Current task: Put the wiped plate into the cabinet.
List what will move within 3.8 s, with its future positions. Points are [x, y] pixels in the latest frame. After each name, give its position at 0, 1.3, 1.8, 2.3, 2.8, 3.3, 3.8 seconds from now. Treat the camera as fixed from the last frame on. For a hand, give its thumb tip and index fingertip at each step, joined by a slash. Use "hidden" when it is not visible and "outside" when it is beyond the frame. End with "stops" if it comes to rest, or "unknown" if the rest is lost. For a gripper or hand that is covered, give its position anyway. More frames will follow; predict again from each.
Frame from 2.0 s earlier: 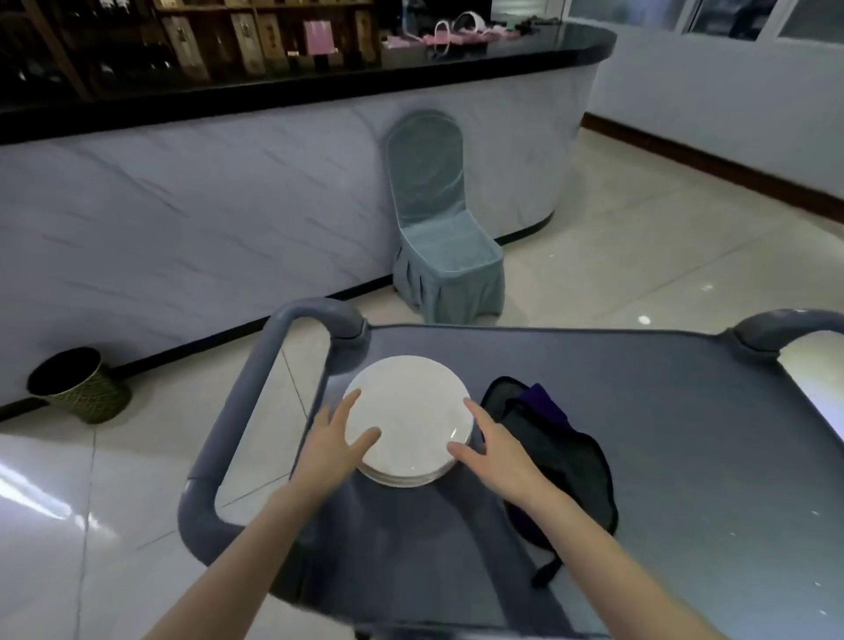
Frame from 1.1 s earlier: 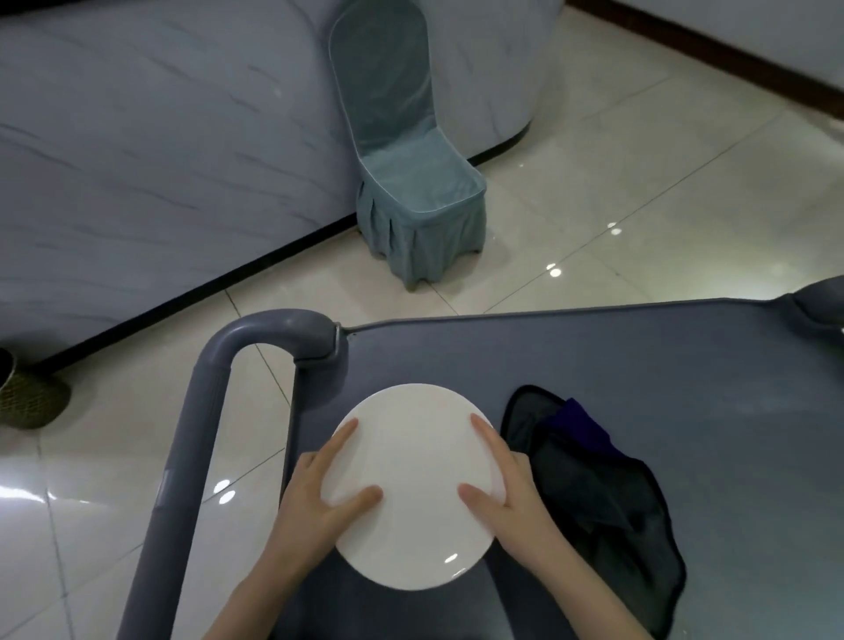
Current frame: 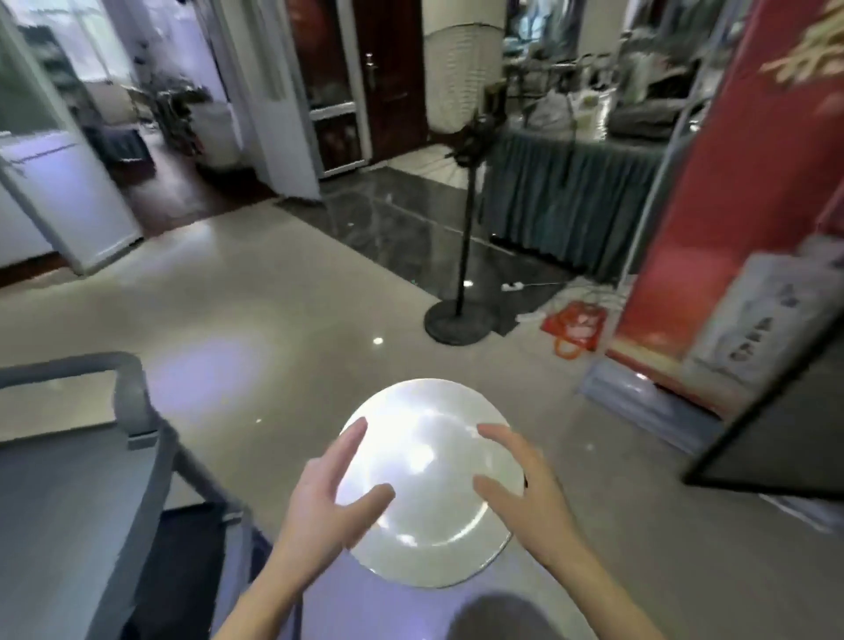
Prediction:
stack of white plates: [426, 480] outside outside outside outside outside outside
left hand: [385, 493]/[363, 420] outside outside outside outside outside outside
right hand: [473, 483]/[470, 432] outside outside outside outside outside outside

